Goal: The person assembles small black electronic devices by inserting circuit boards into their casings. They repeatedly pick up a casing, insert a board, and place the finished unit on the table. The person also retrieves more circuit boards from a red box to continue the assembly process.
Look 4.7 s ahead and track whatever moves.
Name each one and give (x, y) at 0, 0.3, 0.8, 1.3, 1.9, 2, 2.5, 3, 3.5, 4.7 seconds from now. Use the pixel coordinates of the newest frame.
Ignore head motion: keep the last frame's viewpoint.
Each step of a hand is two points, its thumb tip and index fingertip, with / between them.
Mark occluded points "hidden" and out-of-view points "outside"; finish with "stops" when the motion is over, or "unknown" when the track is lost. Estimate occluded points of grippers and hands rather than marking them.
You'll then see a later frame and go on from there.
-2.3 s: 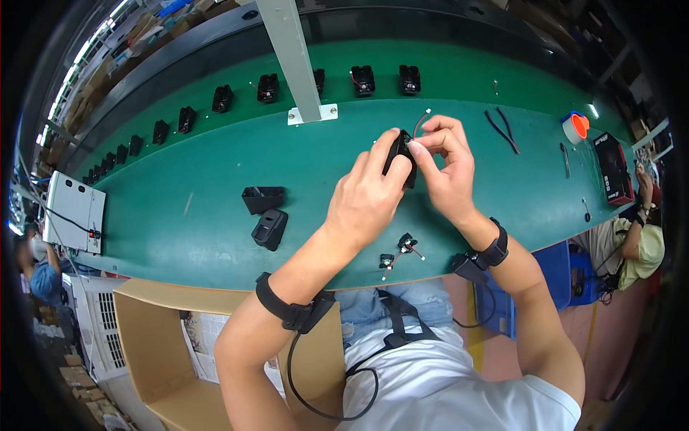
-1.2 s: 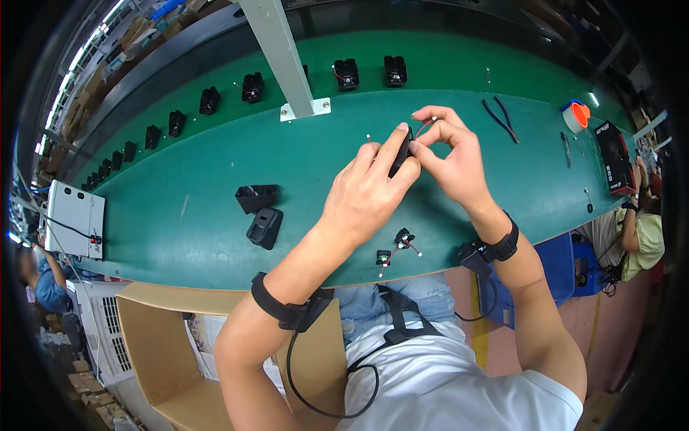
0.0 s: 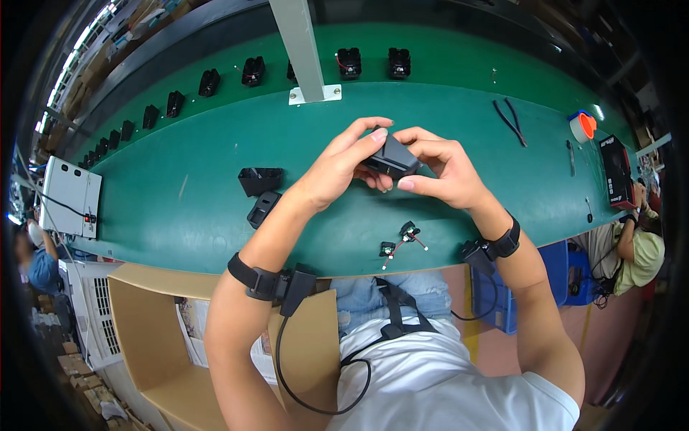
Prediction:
black plastic casing: (392, 158) (384, 162) (380, 157) (387, 106) (413, 64) stops
black plastic casing: (261, 180) (261, 180) (261, 180) (261, 180) (307, 162) (333, 167) (332, 170) (369, 164) (376, 154) (382, 141)
small wired circuit board: hidden hidden hidden (384, 149) (384, 149) (384, 149) (375, 156) (376, 165) (382, 163) hidden
left hand: (380, 129)/(392, 129) (379, 129)/(388, 136) (383, 126)/(390, 135) (364, 129)/(333, 107) (314, 181)/(304, 134) (338, 184)/(337, 128) (334, 199)/(315, 143) (364, 190)/(374, 138) (381, 185)/(370, 128) (400, 168)/(384, 113)
right hand: (404, 186)/(396, 169) (406, 173)/(396, 164) (411, 162)/(396, 160) (403, 135)/(408, 120) (410, 127)/(405, 108) (397, 160)/(393, 143) (375, 159)/(382, 151) (384, 170)/(384, 160) (390, 167)/(391, 158) (414, 155)/(396, 160)

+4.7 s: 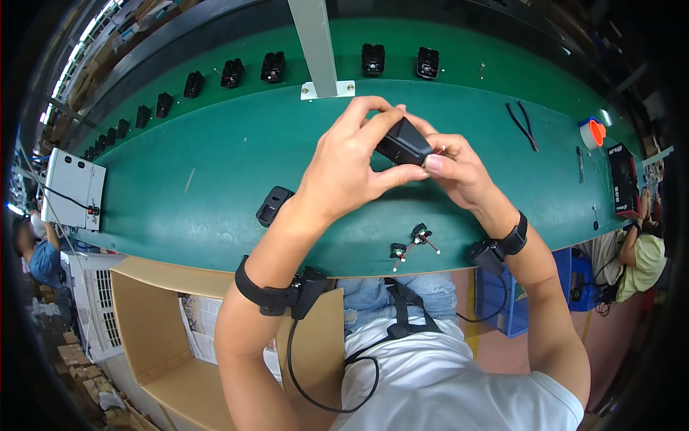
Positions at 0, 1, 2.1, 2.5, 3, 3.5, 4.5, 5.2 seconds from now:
black plastic casing: (404, 143) (461, 66) (408, 63) stops
black plastic casing: (274, 206) (278, 218) (348, 167) (367, 152) (390, 162) (395, 173) (402, 180) (402, 176)
small wired circuit board: (420, 234) (420, 234) (407, 163) (410, 161) (413, 164) (408, 176) hidden hidden
left hand: (415, 169)/(402, 112) (301, 217)/(280, 182) (344, 173)/(346, 136) (372, 131)/(386, 118) (393, 167)/(408, 151) (396, 136)/(395, 171) (405, 131)/(403, 183) (405, 138)/(371, 191)
right hand: (430, 156)/(412, 160) (464, 85)/(466, 66) (406, 170)/(402, 160) (414, 166)/(407, 157) (421, 167)/(417, 158) (415, 179)/(415, 171) (413, 210)/(407, 190) (417, 190)/(412, 192)

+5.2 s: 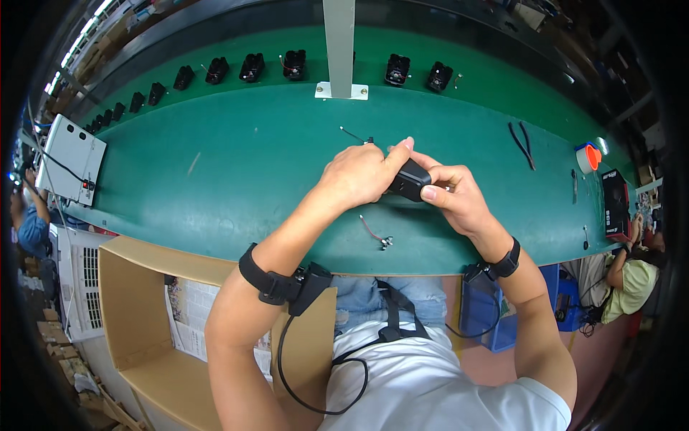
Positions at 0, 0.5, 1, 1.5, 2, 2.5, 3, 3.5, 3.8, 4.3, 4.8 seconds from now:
black plastic casing: (409, 179) (418, 140) (480, 88) (469, 84) (455, 81) stops
left hand: (414, 143)/(376, 192) (405, 143)/(377, 175) (367, 150)/(351, 154) (358, 151)/(342, 148) (354, 152)/(341, 149) (362, 149)/(347, 147) (354, 148)/(341, 145) (71, 235)/(84, 254) (203, 303)/(201, 310) (300, 276)/(294, 272) (293, 300)/(296, 290)
right hand: (422, 193)/(416, 195) (427, 175)/(428, 156) (485, 101)/(483, 90) (447, 79)/(447, 80) (493, 90)/(494, 85) (603, 133)/(591, 124) (487, 125)/(482, 123) (435, 166)/(433, 156) (446, 150)/(440, 149) (459, 141)/(453, 141) (439, 154)/(434, 154)

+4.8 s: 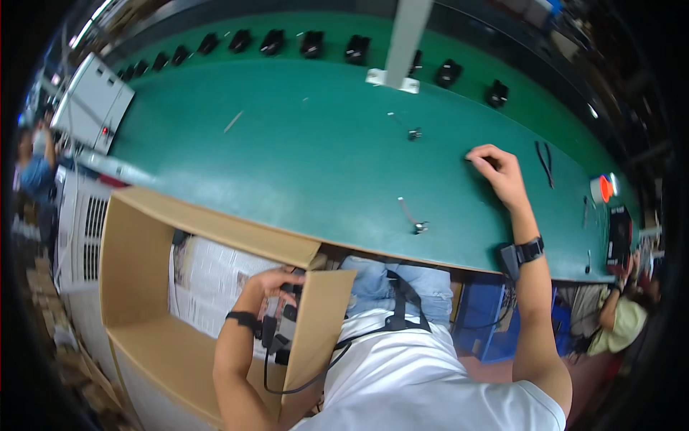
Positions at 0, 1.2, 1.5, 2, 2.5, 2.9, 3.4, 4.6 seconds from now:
black plastic casing: hidden (381, 116) (429, 125) (455, 141) (455, 136) (456, 133) (460, 144) (515, 97)
black plastic casing: hidden (318, 152) (318, 152) (318, 152) (318, 152) (318, 152) (318, 152) (401, 151)
small wired circuit board: (413, 134) (441, 144) (449, 145) (455, 142) (451, 151) hidden hidden hidden
left hand: (304, 278)/(308, 269) (372, 139)/(351, 110) (421, 149)/(414, 116) (436, 176)/(439, 118) (446, 172)/(452, 114) (446, 166)/(455, 106) (456, 170)/(456, 113) (392, 172)/(402, 123)
right hand: (476, 160)/(471, 159) (447, 147)/(446, 145) (455, 150)/(453, 146) (458, 148)/(458, 144) (455, 157)/(459, 150) (459, 160)/(452, 150) (469, 166)/(457, 166) (441, 204)/(454, 183)

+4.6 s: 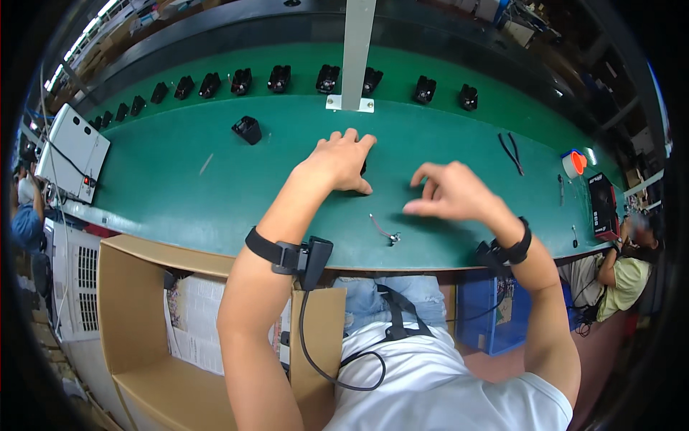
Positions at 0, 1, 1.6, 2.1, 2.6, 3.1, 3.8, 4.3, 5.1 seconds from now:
black plastic casing: (362, 167) (397, 167) (415, 155) (414, 166) (423, 170) (426, 166) (482, 102) stops
black plastic casing: (247, 130) (247, 130) (247, 130) (247, 130) (247, 130) (247, 130) (277, 137) (297, 142) (286, 138)
small wired circuit board: (393, 238) (415, 157) (416, 168) (407, 181) hidden hidden hidden hidden hidden
red and black box: (602, 207) (602, 207) (602, 207) (602, 207) (602, 207) (602, 207) (602, 207) (609, 208) (598, 181)
left hand: (358, 189)/(360, 141) (377, 186)/(392, 149) (384, 176)/(406, 153) (384, 177)/(407, 164) (407, 152)/(400, 154) (413, 142)/(395, 157) (260, 137)/(241, 120) (293, 156)/(293, 133) (287, 149)/(285, 128)
right hand: (410, 210)/(420, 187) (417, 161)/(420, 160) (418, 174)/(419, 169) (410, 190)/(410, 179) (422, 196)/(415, 188) (435, 174)/(424, 184) (477, 118)/(474, 107) (593, 206)/(604, 203) (585, 220)/(591, 225)

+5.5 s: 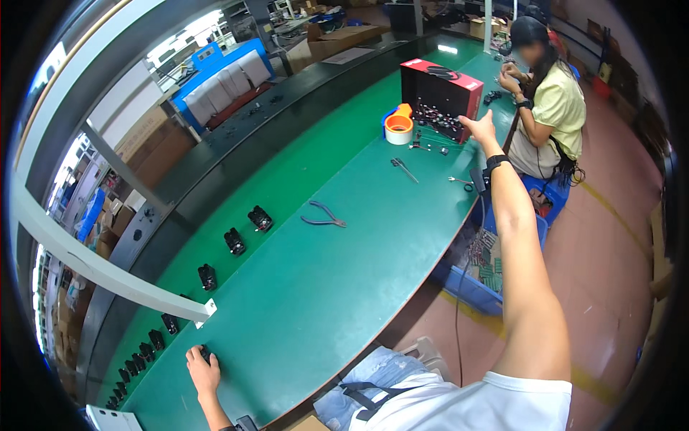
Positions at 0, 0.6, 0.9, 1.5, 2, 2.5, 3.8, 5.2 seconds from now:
red and black box: (440, 99) (456, 83) (372, 119) (253, 239) (451, 100) (469, 102) stops
pile of wired circuit boards: (437, 119) (449, 107) (377, 146) (267, 296) stops
handful of wired circuit boards: (428, 145) (428, 145) (428, 145) (428, 145) (428, 145) (428, 145) (445, 119) hidden
left hand: (211, 359)/(199, 350) (213, 353)/(201, 345) (212, 352)/(200, 344) (218, 346)/(204, 338) (212, 351)/(201, 341) (210, 353)/(200, 343) (207, 354)/(198, 345) (237, 341)/(215, 325)
right hand: (456, 120)/(489, 108) (477, 111)/(485, 104) (420, 139)/(434, 106) (319, 246)/(312, 201) (458, 107)/(455, 116) (476, 115)/(480, 118) (442, 105)/(440, 109) (247, 316)/(244, 312)

